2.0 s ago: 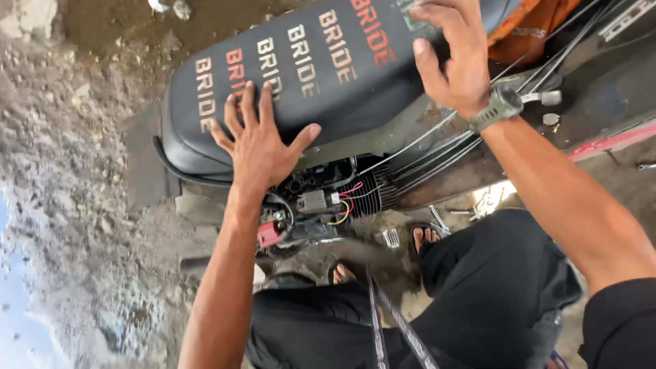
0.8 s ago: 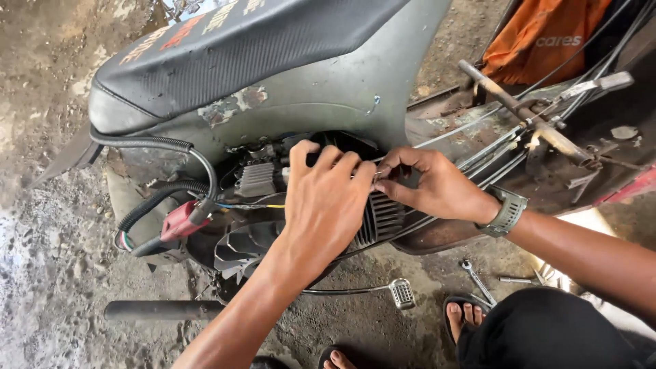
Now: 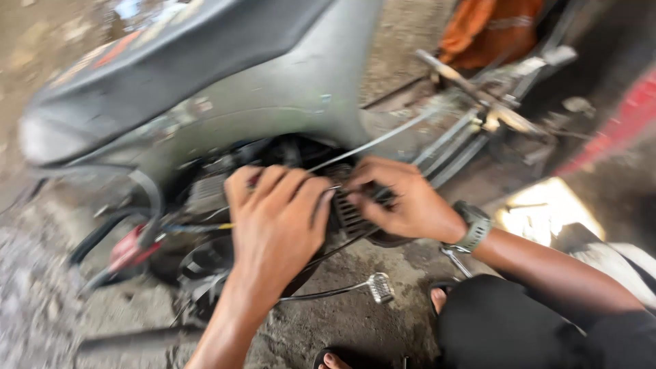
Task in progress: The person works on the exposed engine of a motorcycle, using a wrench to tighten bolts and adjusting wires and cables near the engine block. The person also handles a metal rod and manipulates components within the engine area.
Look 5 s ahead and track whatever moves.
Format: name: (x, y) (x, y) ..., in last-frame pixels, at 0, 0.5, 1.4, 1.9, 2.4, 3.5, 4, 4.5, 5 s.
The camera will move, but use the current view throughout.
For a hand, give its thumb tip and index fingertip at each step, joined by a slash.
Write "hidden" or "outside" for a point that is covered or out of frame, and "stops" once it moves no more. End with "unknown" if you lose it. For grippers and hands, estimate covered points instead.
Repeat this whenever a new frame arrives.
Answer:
short gray connector wire: (336, 188) (283, 183) (329, 184) (341, 186) (342, 184) (340, 179) (345, 176) (337, 176) (337, 179)
left hand: (330, 189)/(328, 189) (431, 204)/(437, 189) (310, 183)/(313, 189) (323, 189)/(328, 182) (322, 186)/(326, 190) (322, 186)/(325, 179) (317, 180)/(325, 185) (312, 175)/(325, 178) (306, 182)/(323, 181)
right hand: (347, 199)/(348, 188) (506, 201)/(496, 185) (336, 197)/(339, 190) (343, 192)/(338, 191) (346, 190)/(343, 190) (344, 191)/(343, 186) (355, 178)/(357, 175) (340, 190)/(339, 185) (338, 187)/(338, 184)

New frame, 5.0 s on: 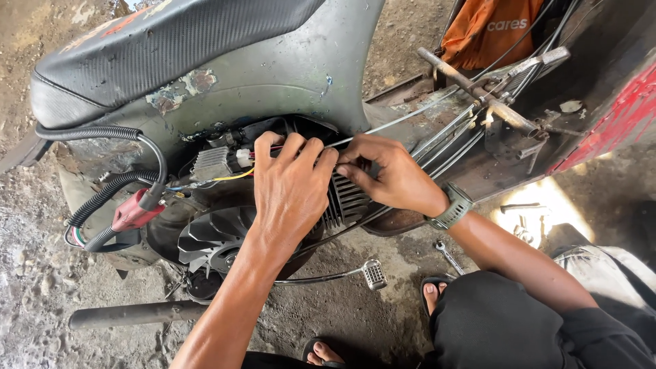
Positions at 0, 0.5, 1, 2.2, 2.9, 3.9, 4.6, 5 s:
long thin dark wire: hidden (396, 194) (392, 173) (400, 169) (422, 190) (432, 220) (422, 221) (422, 222)
short gray connector wire: (339, 163) (345, 171) hidden (320, 162) (292, 161) stops
left hand: (310, 159)/(327, 159) (316, 161)/(326, 162) (314, 160)/(320, 159) (306, 135)/(324, 128) (402, 201)/(408, 193) (420, 245)/(419, 237) (407, 239)/(406, 242) (407, 235)/(408, 237)
right hand: (341, 165)/(341, 162) (403, 206)/(401, 203) (399, 178)/(397, 160) (410, 168)/(403, 160) (443, 192)/(426, 188) (453, 203)/(435, 199) (439, 204)/(424, 203) (434, 205)/(421, 206)

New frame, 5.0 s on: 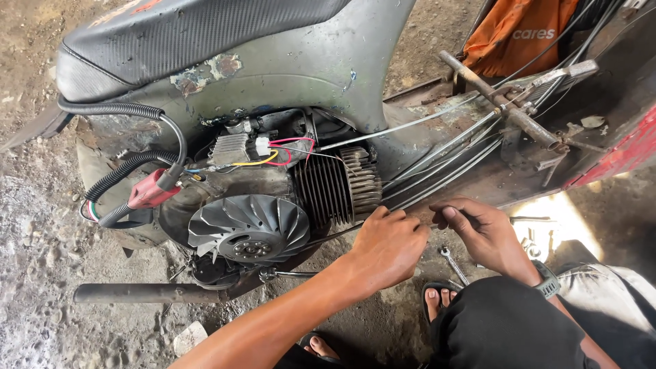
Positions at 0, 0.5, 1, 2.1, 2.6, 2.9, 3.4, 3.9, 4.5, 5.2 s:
black electrical tape roll: hidden hidden hidden hidden hidden hidden hidden outside (536, 222) (417, 239)
long thin dark wire: (432, 225) (433, 225) (438, 225) (461, 220) (459, 220) (460, 219) (459, 221) (491, 212) (432, 169) (432, 169)
left hand: (415, 238)/(416, 240) (418, 237)/(416, 241) (424, 239)/(422, 235) (471, 227)/(468, 218) (469, 227)/(465, 215) (471, 226)/(468, 214) (470, 228)/(467, 216) (494, 227)/(491, 218) (519, 215)/(518, 200) (417, 241)/(413, 237)
right hand: (446, 210)/(431, 210) (450, 210)/(435, 211) (458, 211)/(443, 213) outside outside outside outside outside (548, 228)/(537, 237) (439, 242)/(431, 236)

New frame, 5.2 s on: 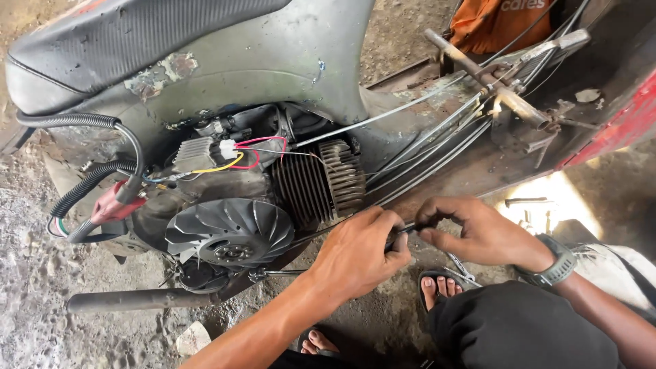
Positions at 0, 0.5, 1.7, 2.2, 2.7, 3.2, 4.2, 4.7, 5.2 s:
black electrical tape roll: (400, 232) (396, 247) (471, 209) (445, 197) (428, 189) stops
long thin dark wire: (415, 156) (415, 156) (415, 156) (415, 156) (389, 145) (388, 143) (406, 111) (386, 95) (377, 78)
left hand: (401, 234)/(398, 229) (403, 247)/(392, 240) (492, 226)/(486, 214) (442, 195)/(445, 172) (366, 173)/(361, 173) (363, 156)/(366, 177) (394, 133)/(384, 119) (308, 121)/(318, 131) (303, 115)/(312, 118)
right hand: (424, 233)/(417, 227) (411, 245)/(409, 243) (442, 251)/(430, 254) (479, 256)/(466, 242) (486, 234)/(469, 201) (464, 213)/(450, 185) (423, 124)/(424, 119) (422, 94)/(424, 93) (409, 77)/(415, 76)

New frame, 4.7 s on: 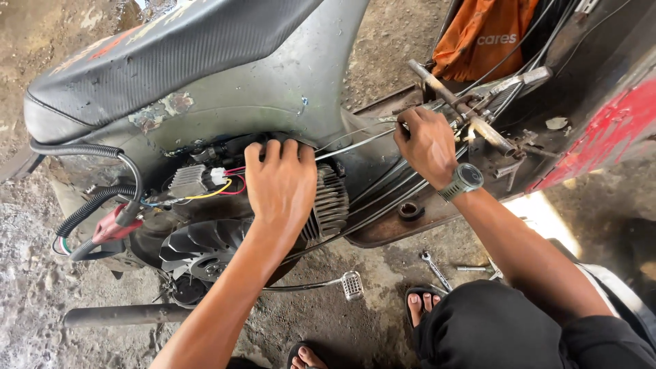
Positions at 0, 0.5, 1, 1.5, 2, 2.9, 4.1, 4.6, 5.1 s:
long thin dark wire: (364, 128) (359, 112) (351, 123) (347, 137) (321, 152) (364, 144) (407, 103) (409, 105) (433, 113)
left hand: (291, 152)/(301, 161) (288, 147)/(295, 150) (279, 143)/(287, 145) (293, 153)/(293, 146) (308, 155)/(306, 153) (378, 155)/(361, 124) (352, 111)/(363, 100) (365, 113)/(370, 102) (417, 130)/(420, 126)
right hand: (400, 126)/(401, 124) (389, 109)/(394, 108) (373, 129)/(374, 123) (361, 153)/(362, 133) (331, 151)/(325, 145) (375, 152)/(370, 147) (506, 123)/(509, 123) (507, 124)/(509, 126) (484, 103)/(483, 107)

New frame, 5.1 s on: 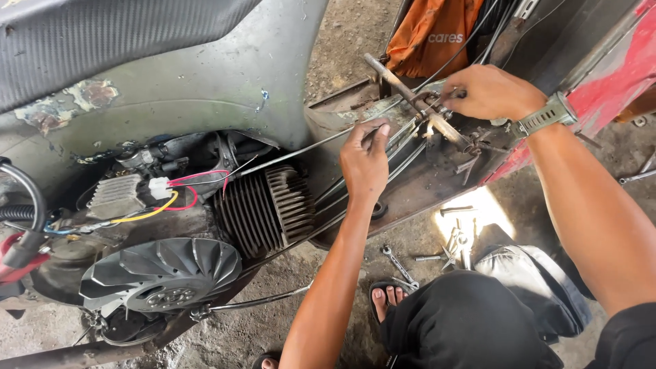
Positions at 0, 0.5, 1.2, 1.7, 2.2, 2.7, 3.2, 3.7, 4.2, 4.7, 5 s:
long thin dark wire: (402, 111) (405, 97) (352, 121) (359, 127) (352, 129) (357, 130) (369, 128) (375, 128) (381, 132) stops
left hand: (385, 128)/(388, 124) (393, 104)/(390, 90) (365, 124)/(378, 123) (372, 127)/(383, 124) (364, 130)/(373, 124) (369, 130)/(378, 125) (373, 127)/(384, 122) (381, 132)/(389, 128) (388, 138)/(394, 140) (400, 137)/(396, 137) (405, 136)/(396, 136)
right hand: (446, 101)/(444, 104) (402, 104)/(403, 104) (462, 127)/(471, 122) (459, 124)/(463, 123) (462, 119)/(469, 121) (459, 104)/(462, 113) (463, 103)/(466, 109) (461, 114)/(465, 115) (467, 123)/(478, 123) (467, 123)/(474, 123) (466, 123)/(472, 122)

